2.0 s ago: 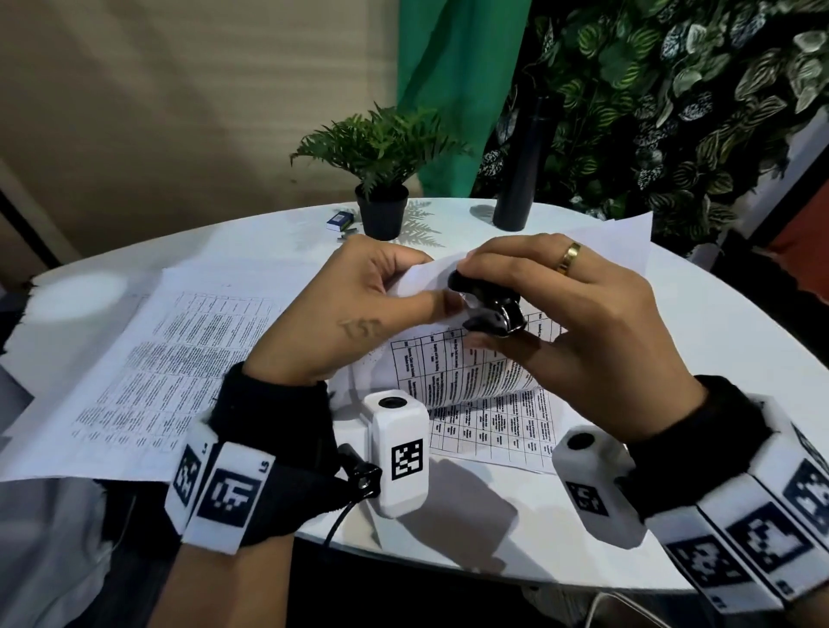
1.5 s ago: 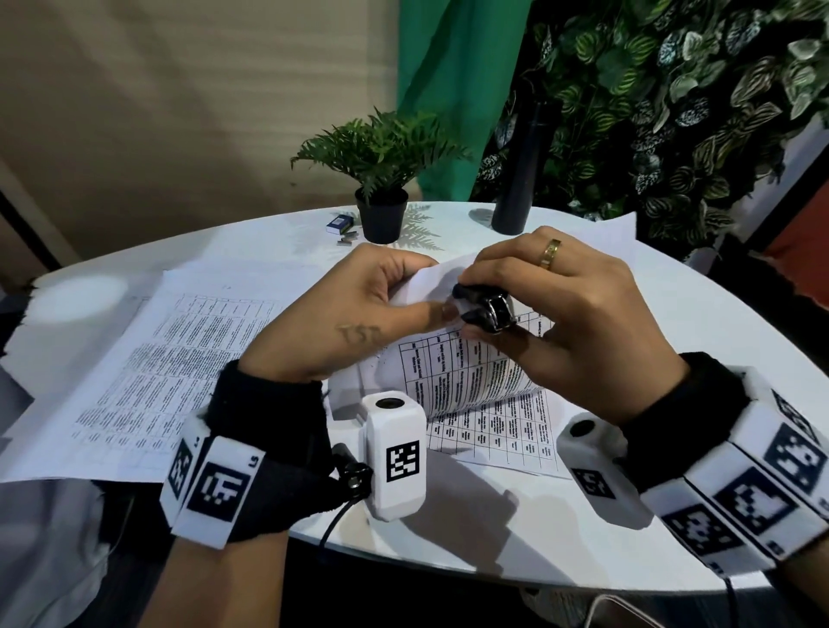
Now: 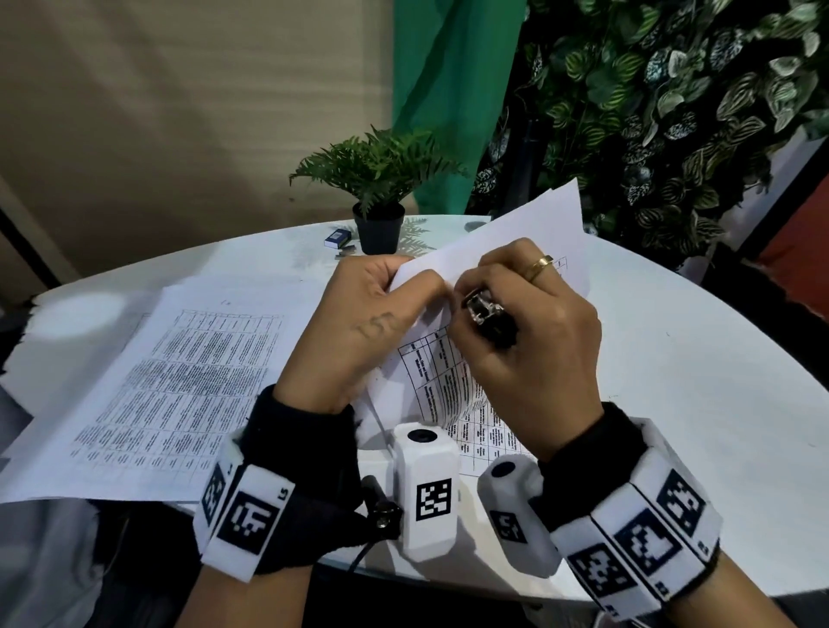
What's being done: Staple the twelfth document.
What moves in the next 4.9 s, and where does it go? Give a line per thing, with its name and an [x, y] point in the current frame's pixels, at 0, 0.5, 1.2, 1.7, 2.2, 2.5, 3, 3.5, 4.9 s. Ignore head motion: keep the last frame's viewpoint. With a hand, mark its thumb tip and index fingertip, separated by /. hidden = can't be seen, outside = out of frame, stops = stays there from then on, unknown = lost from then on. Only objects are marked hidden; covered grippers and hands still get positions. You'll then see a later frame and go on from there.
small black stapler: [490, 316] [496, 316] [557, 346] [627, 296] [636, 310] [664, 279] [534, 282] [516, 283] [552, 265]
printed paper document: [447, 350] [458, 346] [480, 325] [483, 324] [488, 318] [486, 317] [472, 327] [472, 331] [480, 332]
left hand: [449, 282]/[436, 318] [464, 278]/[455, 309] [455, 264]/[451, 269] [469, 291]/[443, 271] [486, 277]/[474, 282] [486, 278]/[475, 280] [498, 276]/[480, 280] [504, 277]/[501, 272] [501, 271]/[500, 267]
right hand: [449, 301]/[455, 295] [465, 298]/[468, 288] [540, 343]/[555, 358] [567, 302]/[572, 302] [589, 290]/[592, 309] [590, 252]/[610, 271] [493, 313]/[505, 255] [482, 301]/[485, 245] [492, 296]/[513, 234]

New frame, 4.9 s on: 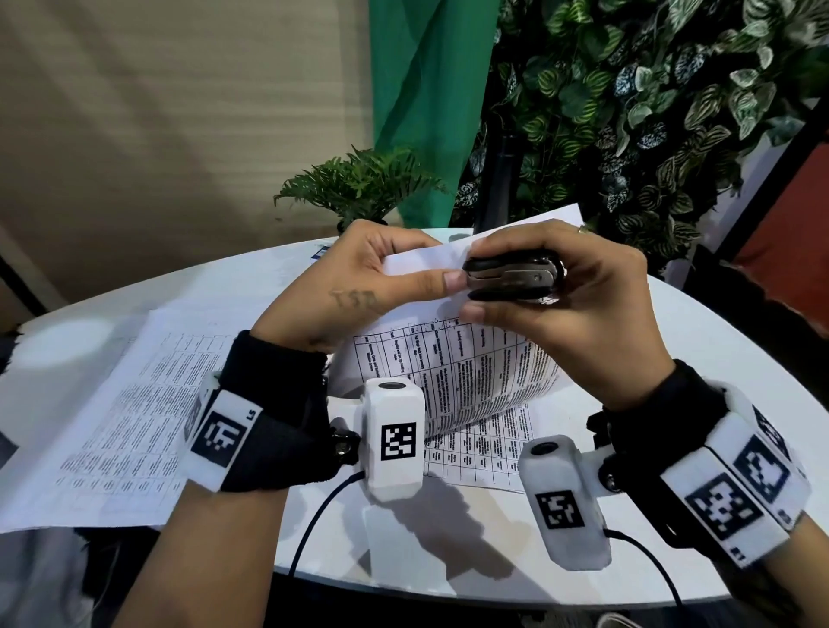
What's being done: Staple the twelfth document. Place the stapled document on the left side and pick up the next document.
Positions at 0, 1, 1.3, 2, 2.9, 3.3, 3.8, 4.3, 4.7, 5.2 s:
small black stapler: [514, 277] [569, 315] [555, 328] [579, 253] [498, 391] [500, 393] [499, 393] [501, 392] [504, 394] [542, 339]
printed paper document: [451, 343] [464, 327] [460, 321] hidden [180, 407] [156, 391] stops
printed paper document: [477, 447] [477, 447] [477, 447] [477, 447] [477, 447] [477, 447] [477, 447] [461, 390] [457, 391] [454, 352]
left hand: [469, 284]/[469, 280] [443, 258]/[441, 258] [455, 270]/[439, 260] [316, 207]/[284, 161] [221, 318]/[179, 274] [409, 360]/[370, 347] [404, 360]/[391, 341] [422, 334]/[396, 324] [409, 340]/[396, 332] [395, 311]/[382, 304]
right hand: [460, 308]/[477, 249] [519, 355]/[536, 316] [557, 374]/[516, 324] [577, 297]/[547, 244] [475, 423]/[490, 413] [482, 429]/[491, 413] [474, 423]/[488, 414] [477, 424]/[491, 414] [481, 427]/[494, 415] [511, 348]/[520, 342]

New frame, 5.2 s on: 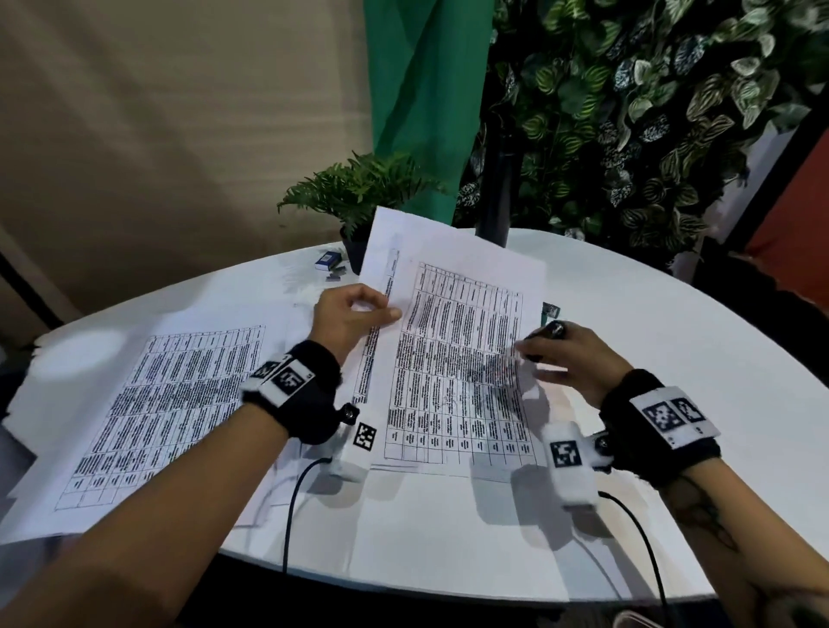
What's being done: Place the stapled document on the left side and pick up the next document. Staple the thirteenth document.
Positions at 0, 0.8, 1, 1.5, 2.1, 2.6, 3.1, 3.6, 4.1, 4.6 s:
small black stapler: [547, 337] [568, 268] [570, 273] [614, 214] [580, 365] [605, 369] [619, 348] [461, 302] [450, 313] [453, 306]
printed paper document: [453, 352] [455, 298] [443, 296] [450, 164] [437, 328] [471, 330] [457, 323] [398, 347] [386, 352] [386, 354]
left hand: [399, 314]/[385, 307] [377, 284]/[352, 246] [382, 283]/[372, 253] [376, 206]/[367, 180] [408, 296]/[358, 224] [437, 289]/[403, 278] [436, 292]/[430, 292] [444, 303]/[426, 313] [444, 302]/[420, 315] [436, 313]/[443, 299]
right hand: [516, 347]/[525, 341] [572, 287]/[540, 255] [576, 299]/[540, 264] [616, 248]/[585, 191] [596, 421]/[553, 359] [621, 427]/[577, 356] [618, 397]/[595, 326] [439, 336]/[432, 269] [443, 316]/[418, 286] [437, 307]/[432, 281]

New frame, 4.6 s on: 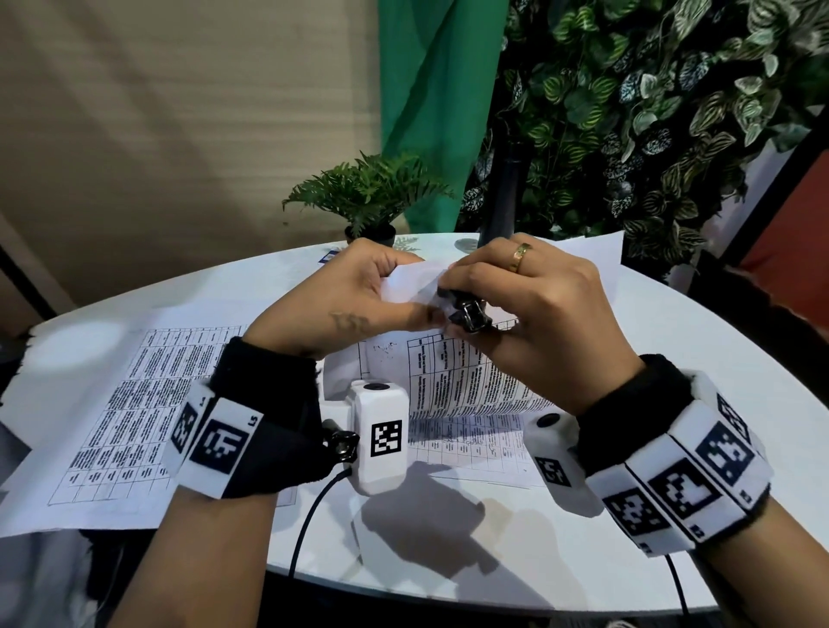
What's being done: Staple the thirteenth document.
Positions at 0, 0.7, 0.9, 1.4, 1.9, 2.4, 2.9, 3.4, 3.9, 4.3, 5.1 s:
small black stapler: [466, 311] [494, 283] [501, 278] [521, 277] [560, 306] [535, 276] [516, 282] [514, 287] [516, 296] [520, 300] [533, 276]
printed paper document: [456, 363] [464, 352] [469, 352] [467, 353] [477, 346] [485, 354] [486, 346] [488, 347] [488, 351] [489, 351] [486, 345]
left hand: [450, 318]/[458, 303] [452, 290]/[460, 283] [458, 282]/[466, 277] [445, 274]/[444, 277] [456, 290]/[444, 280] [490, 273]/[438, 269] [523, 270]/[491, 280] [522, 274]/[498, 277] [511, 288]/[487, 291] [505, 312]/[491, 300] [499, 286]/[496, 277]
right hand: [450, 311]/[447, 285] [444, 316]/[457, 262] [449, 309]/[466, 254] [470, 292]/[496, 265] [510, 332]/[538, 285] [490, 321]/[507, 264] [490, 312]/[495, 250] [489, 303]/[488, 259] [486, 314]/[477, 267] [491, 317]/[477, 273] [484, 308]/[493, 257]

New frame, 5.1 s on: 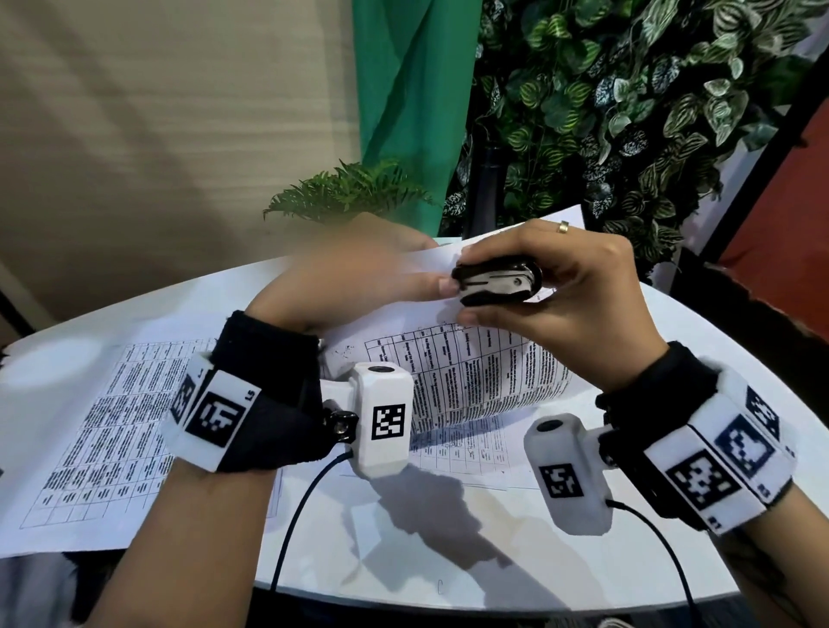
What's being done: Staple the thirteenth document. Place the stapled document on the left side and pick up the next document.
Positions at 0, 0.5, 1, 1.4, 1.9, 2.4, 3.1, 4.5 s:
small black stapler: [497, 281] [496, 278] [478, 285] [493, 276] [515, 266] [525, 325] [550, 302] [493, 377]
printed paper document: [456, 350] [455, 349] [460, 354] [463, 347] [446, 339] [463, 320] hidden [184, 407]
left hand: [465, 291]/[463, 283] [479, 294]/[460, 291] [482, 264]/[473, 274] [488, 272]/[472, 279] [438, 257]/[438, 267] [457, 245]/[440, 257] [441, 248]/[437, 244] [132, 365]/[114, 356]
right hand: [451, 314]/[459, 263] [448, 312]/[460, 255] [461, 288]/[470, 265] [455, 291]/[473, 262] [479, 281]/[498, 254] [485, 345]/[511, 331] [561, 340]/[519, 299] [468, 389]/[486, 385]

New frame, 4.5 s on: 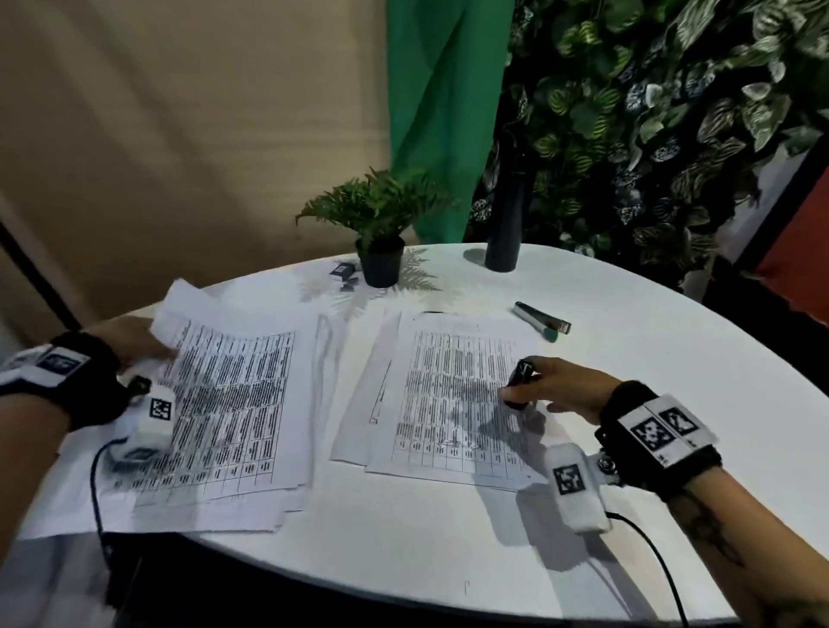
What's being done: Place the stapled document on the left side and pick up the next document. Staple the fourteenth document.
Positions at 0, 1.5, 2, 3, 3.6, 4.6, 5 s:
small black stapler: [521, 382] [560, 339] [581, 250] [597, 293] [593, 359] [671, 285] [481, 289]
printed paper document: [220, 401] [184, 393] stops
printed paper document: [456, 396] [450, 360] [469, 265] [484, 259] [480, 323] [481, 320] [459, 330]
left hand: [173, 360]/[156, 351] [394, 335]/[392, 321] [398, 268]/[399, 247] [389, 264]/[401, 250] [453, 305]/[427, 235] [447, 297]/[443, 297] [457, 296]/[443, 302]
right hand: [495, 394]/[514, 390] [530, 351]/[539, 344] [572, 257]/[556, 238] [596, 323]/[569, 279] [607, 391]/[568, 354] [616, 295]/[667, 252] [461, 313]/[463, 261]

